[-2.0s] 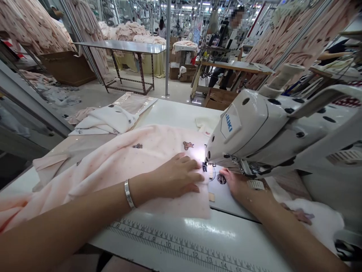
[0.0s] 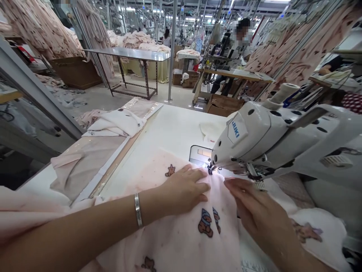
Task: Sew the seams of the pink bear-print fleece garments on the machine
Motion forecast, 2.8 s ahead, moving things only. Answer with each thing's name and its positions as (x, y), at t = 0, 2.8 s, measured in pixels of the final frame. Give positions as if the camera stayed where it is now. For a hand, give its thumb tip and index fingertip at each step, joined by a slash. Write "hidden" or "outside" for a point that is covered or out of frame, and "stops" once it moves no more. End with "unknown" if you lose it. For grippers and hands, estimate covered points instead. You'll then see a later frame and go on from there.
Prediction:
pink bear-print fleece garment: (170, 223) (92, 176)
left hand: (208, 196)/(209, 189) (68, 162)/(83, 159)
right hand: (234, 195)/(222, 182) (248, 246)/(246, 229)

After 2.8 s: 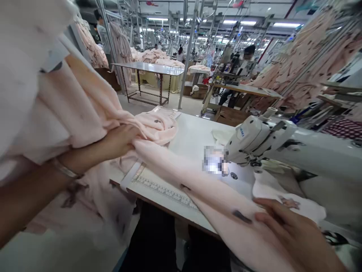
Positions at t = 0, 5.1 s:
pink bear-print fleece garment: (150, 155) (166, 155)
small pale pink fleece piece with bear: (288, 201) (208, 211)
left hand: (140, 144)/(145, 144) (210, 169)/(211, 173)

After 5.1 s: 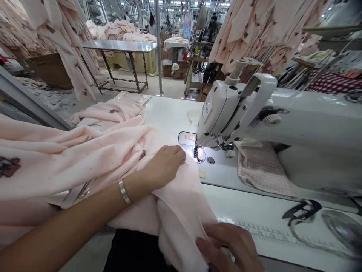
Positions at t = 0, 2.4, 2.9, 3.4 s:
pink bear-print fleece garment: (119, 155) (120, 157) (125, 154) (130, 160)
small pale pink fleece piece with bear: (181, 208) (183, 201) (183, 192) (182, 175)
left hand: (180, 159)/(181, 164) (195, 177)/(196, 166) (196, 169)/(195, 161) (200, 224)/(205, 216)

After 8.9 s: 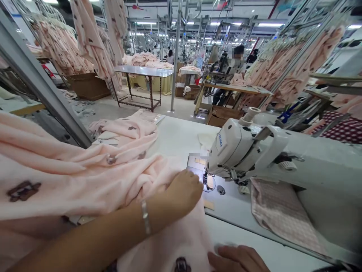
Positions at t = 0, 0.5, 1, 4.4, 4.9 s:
pink bear-print fleece garment: (124, 185) (134, 186) (143, 173) (110, 214) (129, 210)
left hand: (195, 190)/(198, 190) (206, 210)/(208, 190) (204, 197)/(202, 192) (181, 177)/(180, 185) (181, 175)/(178, 177)

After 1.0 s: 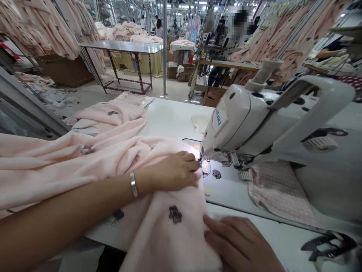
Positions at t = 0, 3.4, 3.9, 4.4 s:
pink bear-print fleece garment: (127, 165) (73, 224) (101, 214) (102, 182)
left hand: (199, 184)/(196, 179) (166, 168)/(166, 178) (168, 165)/(166, 167) (183, 178)/(186, 179)

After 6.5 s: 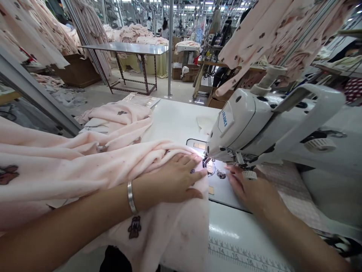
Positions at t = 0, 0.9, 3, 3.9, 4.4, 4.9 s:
pink bear-print fleece garment: (124, 168) (137, 161) (136, 166) (143, 156) (136, 156) (141, 136)
left hand: (204, 195)/(207, 178) (202, 178)/(204, 182) (206, 190)/(199, 191) (206, 168)/(202, 169) (195, 160)/(199, 162) (200, 136)/(202, 141)
right hand: (226, 184)/(221, 176) (208, 211)/(199, 204) (224, 176)/(221, 169) (207, 197)/(199, 190) (206, 192)/(215, 189) unknown

